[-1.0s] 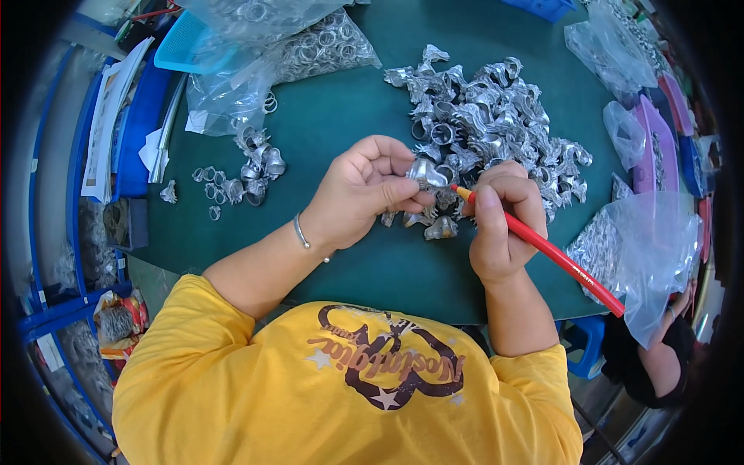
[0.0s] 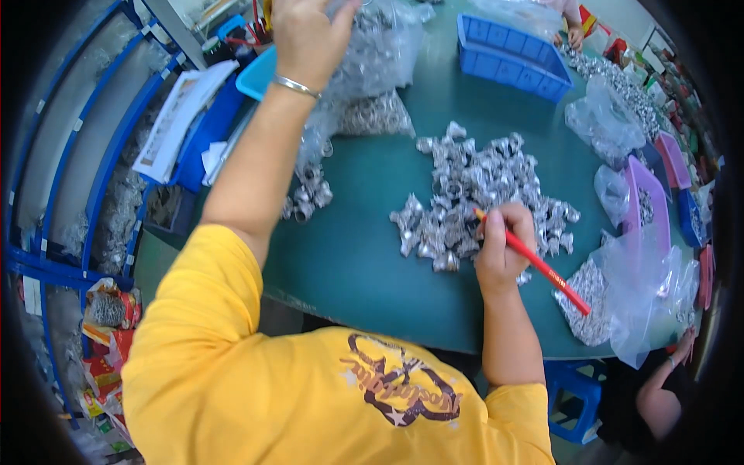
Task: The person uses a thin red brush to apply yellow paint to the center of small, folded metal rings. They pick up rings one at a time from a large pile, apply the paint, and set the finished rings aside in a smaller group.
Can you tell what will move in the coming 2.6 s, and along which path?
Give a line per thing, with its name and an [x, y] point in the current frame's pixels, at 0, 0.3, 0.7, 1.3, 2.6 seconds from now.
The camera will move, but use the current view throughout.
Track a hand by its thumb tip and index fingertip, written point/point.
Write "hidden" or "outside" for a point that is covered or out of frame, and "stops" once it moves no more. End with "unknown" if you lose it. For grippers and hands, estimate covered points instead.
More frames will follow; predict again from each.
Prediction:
thin red brush: [534, 259] [534, 258] [530, 265] [518, 277] [526, 262]
folded silver metal ring: hidden hidden [431, 207] [441, 222] [434, 207]
left hand: [352, 1]/outside [420, 214]/[420, 206] [434, 221]/[436, 193] [436, 239]/[441, 214] [423, 202]/[422, 192]
right hand: [489, 215]/[490, 222] [486, 213]/[489, 220] [487, 218]/[488, 224] [470, 233]/[476, 235] [487, 220]/[487, 225]

